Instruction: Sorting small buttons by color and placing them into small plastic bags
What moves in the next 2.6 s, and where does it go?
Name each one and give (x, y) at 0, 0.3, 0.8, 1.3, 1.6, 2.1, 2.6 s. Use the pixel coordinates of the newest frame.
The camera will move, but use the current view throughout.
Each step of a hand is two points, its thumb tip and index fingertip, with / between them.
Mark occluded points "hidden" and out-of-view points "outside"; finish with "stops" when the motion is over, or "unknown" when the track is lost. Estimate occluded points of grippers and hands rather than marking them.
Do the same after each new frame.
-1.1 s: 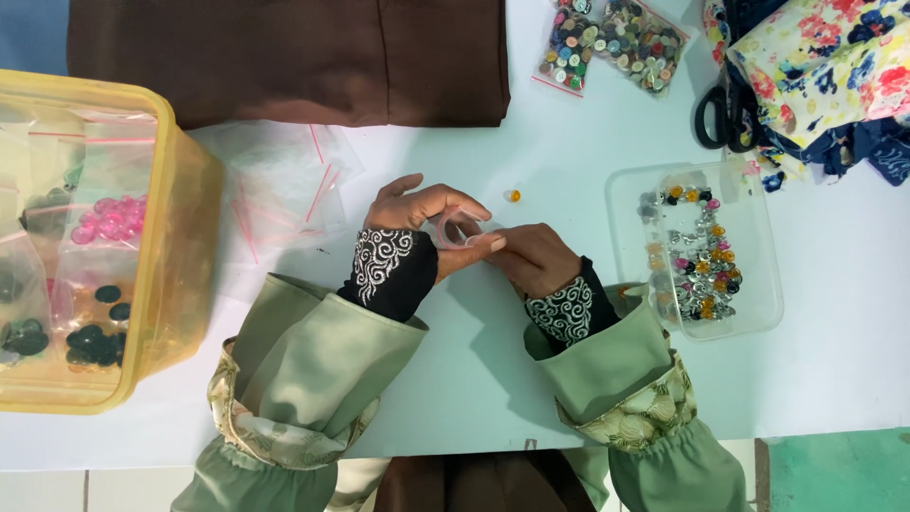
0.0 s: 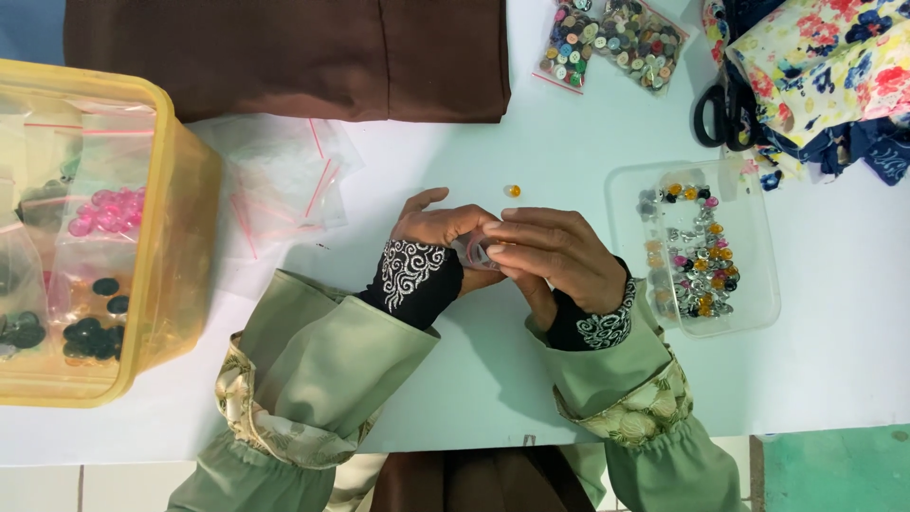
small clear zip bag with red seal: (476, 250) (460, 230) (458, 221) (479, 246) (501, 228) (527, 225) (521, 236)
left hand: (508, 271)/(500, 238) (500, 240)/(488, 215) (494, 230)/(482, 201) (502, 260)/(497, 225) (520, 264)/(511, 204) (526, 269)/(526, 243) (512, 238)/(512, 224)
right hand: (497, 247)/(490, 241) (499, 233)/(501, 188) (508, 236)/(506, 226) (490, 274)/(497, 252) (525, 238)/(528, 232) (570, 218)/(588, 191) (523, 244)/(538, 207)

